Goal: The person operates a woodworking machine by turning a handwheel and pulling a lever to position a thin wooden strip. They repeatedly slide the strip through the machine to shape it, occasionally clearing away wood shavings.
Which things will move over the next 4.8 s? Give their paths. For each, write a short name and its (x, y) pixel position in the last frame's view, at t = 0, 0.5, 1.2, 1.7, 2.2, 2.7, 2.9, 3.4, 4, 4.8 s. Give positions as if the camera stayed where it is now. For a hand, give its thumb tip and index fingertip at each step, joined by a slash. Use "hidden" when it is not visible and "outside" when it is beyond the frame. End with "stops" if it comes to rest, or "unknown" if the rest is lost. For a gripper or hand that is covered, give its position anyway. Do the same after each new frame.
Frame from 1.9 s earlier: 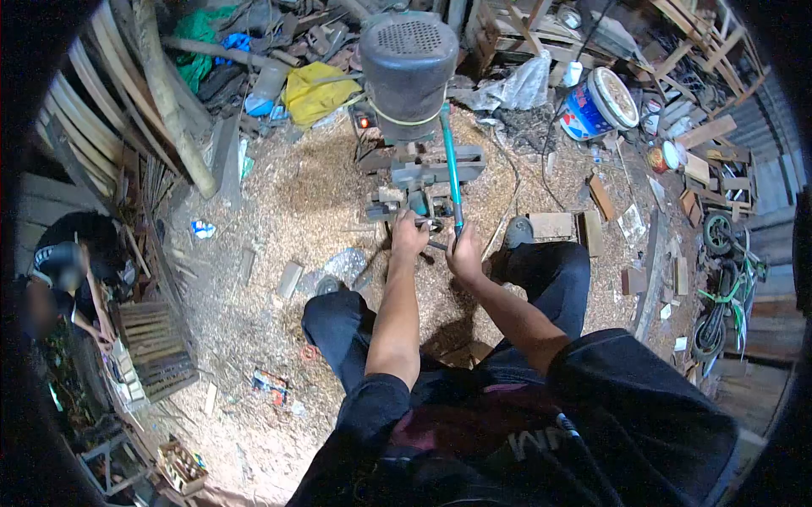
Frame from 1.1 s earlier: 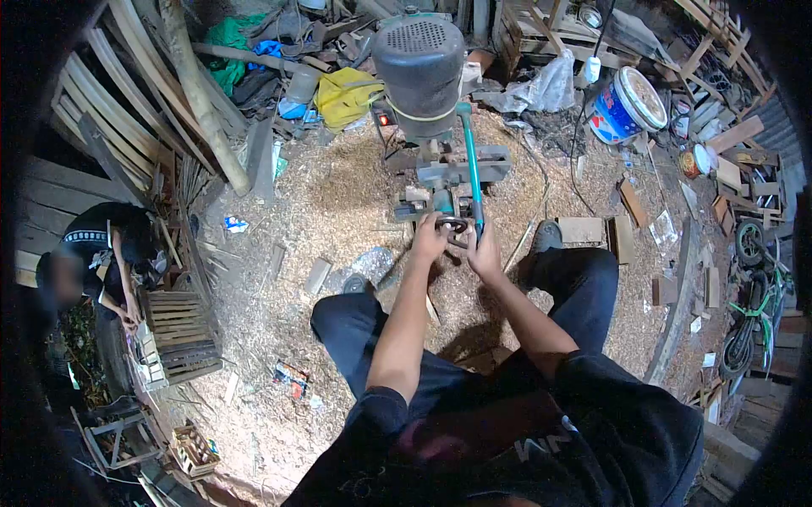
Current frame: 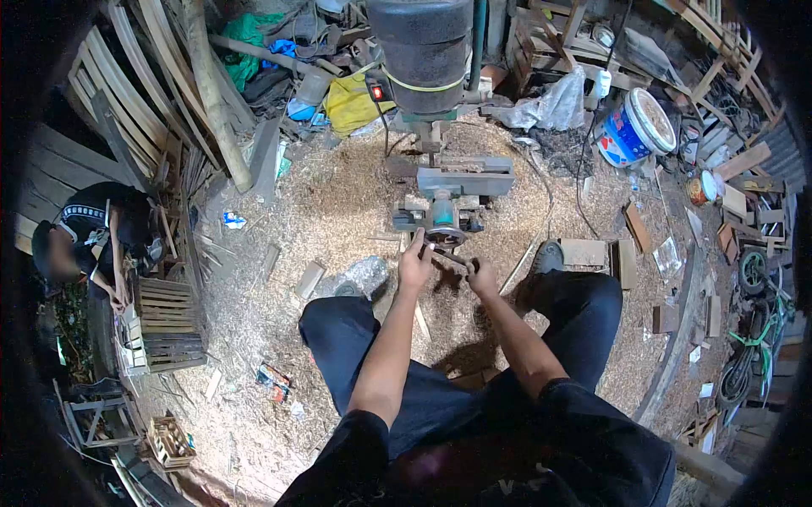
teal machine lever with black grip: (478, 44) (478, 44) (480, 10) (488, 23) (491, 50) (496, 70) (495, 103) (499, 104) (504, 115) (490, 163)
left hand: (430, 246)/(422, 229) (426, 237)/(424, 228) (453, 9)/outside (451, 15)/outside (447, 59)/(400, 8) (463, 88)/(410, 26) (467, 96)/(409, 34) (439, 118)/(412, 64) (439, 235)/(438, 225) (441, 232)/(438, 226)
right hand: (466, 262)/(472, 260) (478, 258)/(487, 258) outside outside outside (508, 6)/(505, 33) (524, 89)/(517, 116) (490, 44)/(485, 69) (504, 130)/(516, 139) (485, 210)/(500, 208)

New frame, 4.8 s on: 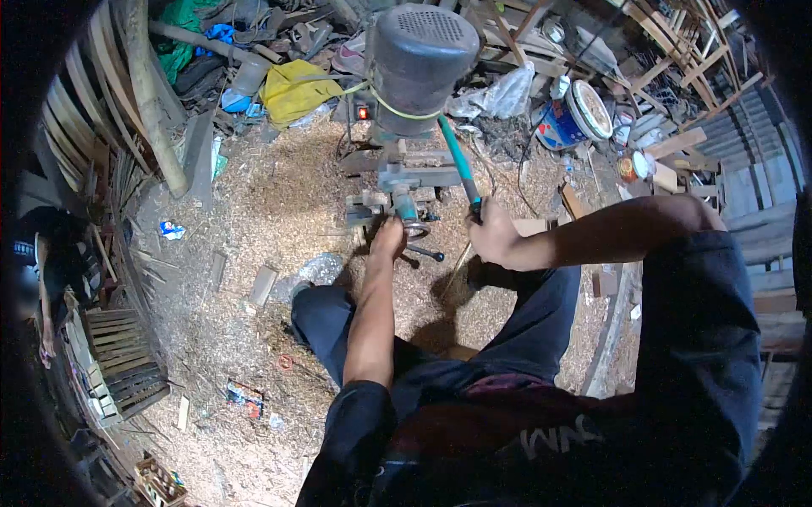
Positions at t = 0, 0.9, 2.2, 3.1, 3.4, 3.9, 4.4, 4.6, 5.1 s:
teal machine lever with black grip: (459, 162) (441, 174) (447, 174) (472, 57) stops
left hand: (404, 226)/(399, 221) (415, 226)/(401, 226) (414, 228)/(403, 221) (409, 253)/(394, 222) (411, 248)/(392, 221) (413, 241)/(395, 222) (396, 199)/(376, 175) (389, 151)/(369, 109) (377, 148)/(372, 96)
right hand: (467, 211)/(479, 209) (438, 234)/(448, 230) (453, 232)/(457, 217) (443, 253)/(453, 257) (425, 252)/(431, 258) (431, 257)/(435, 259) (441, 201)/(451, 187) (456, 160)/(465, 142) (442, 142)/(452, 122)

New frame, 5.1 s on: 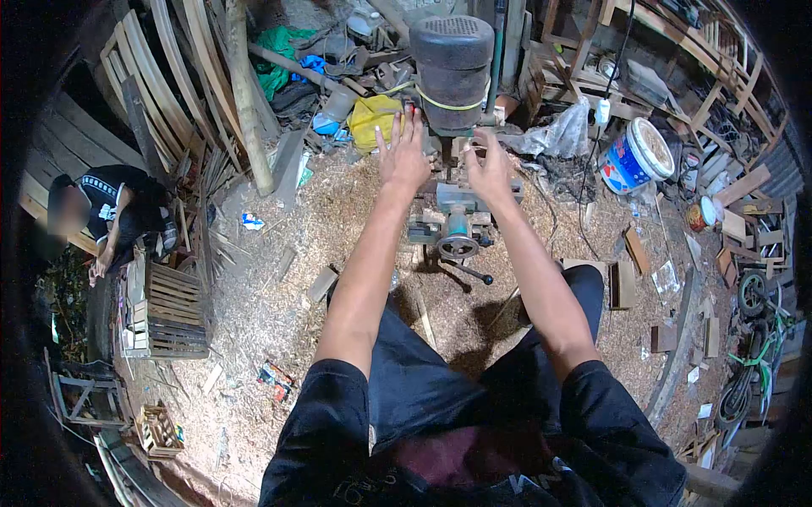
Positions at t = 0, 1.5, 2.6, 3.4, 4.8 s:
round metal handwheel: (457, 247) (474, 234) (468, 239) stops
long thin wooden strip: (505, 305) (505, 305) (505, 305) (505, 305) (552, 212)
left hand: (420, 154)/(414, 110) (467, 217)/(461, 220) (456, 223)/(453, 233) (437, 232)/(443, 239) (436, 230)/(438, 231)
right hand: (469, 147)/(478, 131) (495, 241)/(488, 248) (485, 237)/(490, 238) (483, 238)/(491, 238) (539, 228)/(540, 228)

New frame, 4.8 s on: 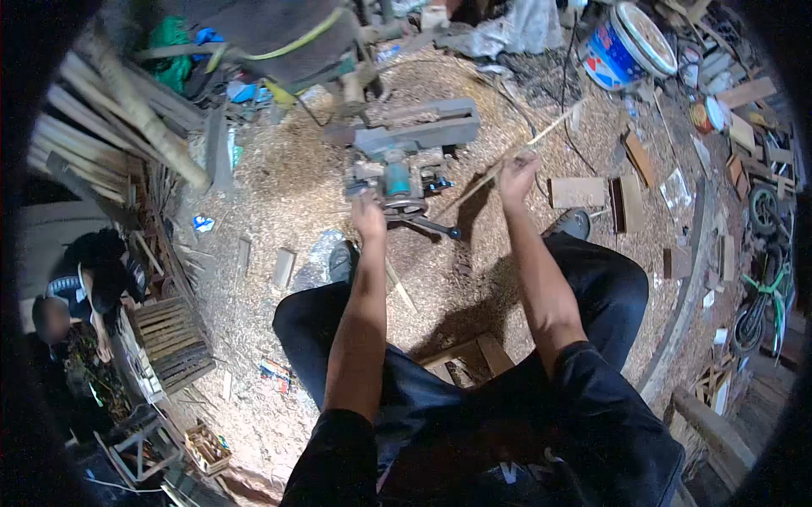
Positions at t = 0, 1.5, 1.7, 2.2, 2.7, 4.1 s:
long thin wooden strip: (516, 155) (573, 117) (559, 117) (529, 52) (515, 34) (430, 44)
left hand: (368, 192)/(374, 190) (368, 193)/(362, 194) (375, 193)/(369, 194) (395, 197)/(388, 194) stops
right hand: (510, 156)/(512, 156) (520, 97)/(504, 100) (497, 103)/(487, 106) (462, 83)/(466, 87) (448, 67)/(451, 68) (407, 91)/(407, 84)

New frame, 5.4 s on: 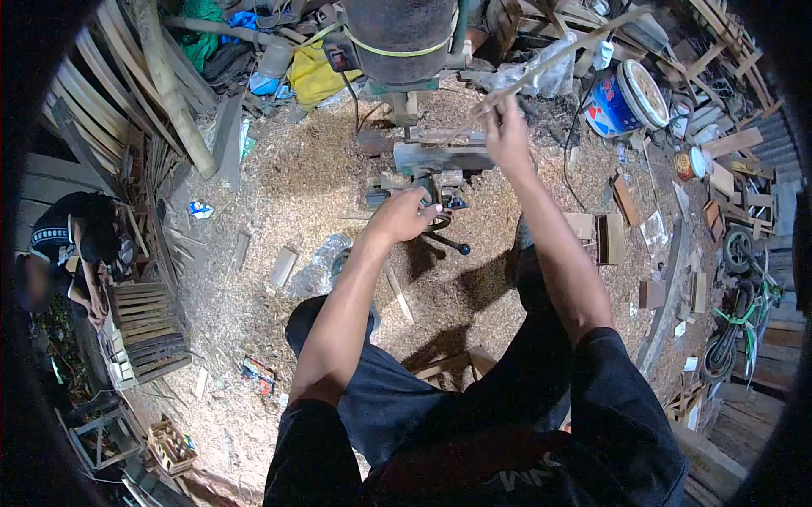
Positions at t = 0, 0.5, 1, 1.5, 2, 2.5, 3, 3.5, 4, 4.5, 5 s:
long thin wooden strip: (558, 56) (562, 77) (540, 61) (568, 67) (608, 75) (599, 87) (565, 75) (542, 77) (528, 67) (575, 66) (556, 104)
right hand: (490, 109)/(490, 99) (489, 116)/(492, 105) (501, 120)/(497, 103) (520, 119)/(521, 108) (546, 108)/(550, 98) (539, 112)/(547, 105) (511, 106)/(517, 100) (483, 117)/(489, 111) (488, 111)/(491, 101) (503, 108)/(506, 97) (498, 126)/(497, 127)

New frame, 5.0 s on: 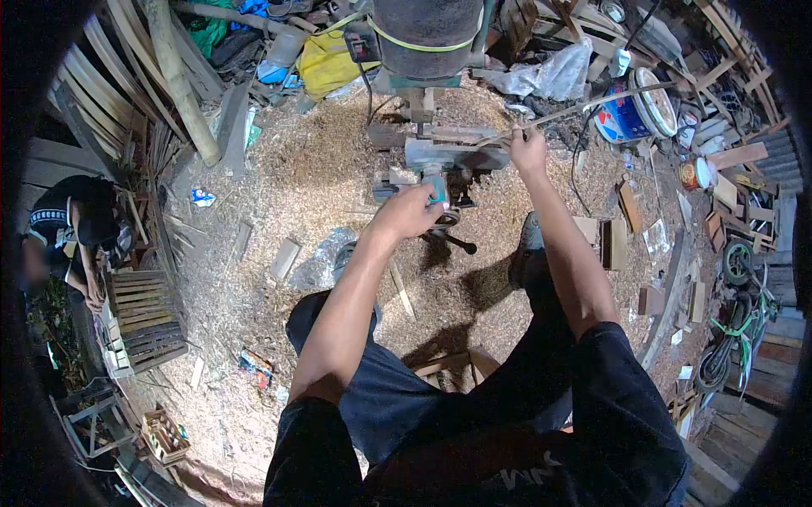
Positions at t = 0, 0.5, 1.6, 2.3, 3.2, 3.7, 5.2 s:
long thin wooden strip: (571, 109) (566, 100) (552, 131) (553, 127) (550, 135) (547, 80) (552, 77)
right hand: (513, 128)/(510, 127) (494, 127)/(496, 125) (496, 133)/(493, 133) (496, 128)/(495, 130) (503, 129)/(502, 130) (481, 116)/(482, 114) (483, 129)/(483, 119)

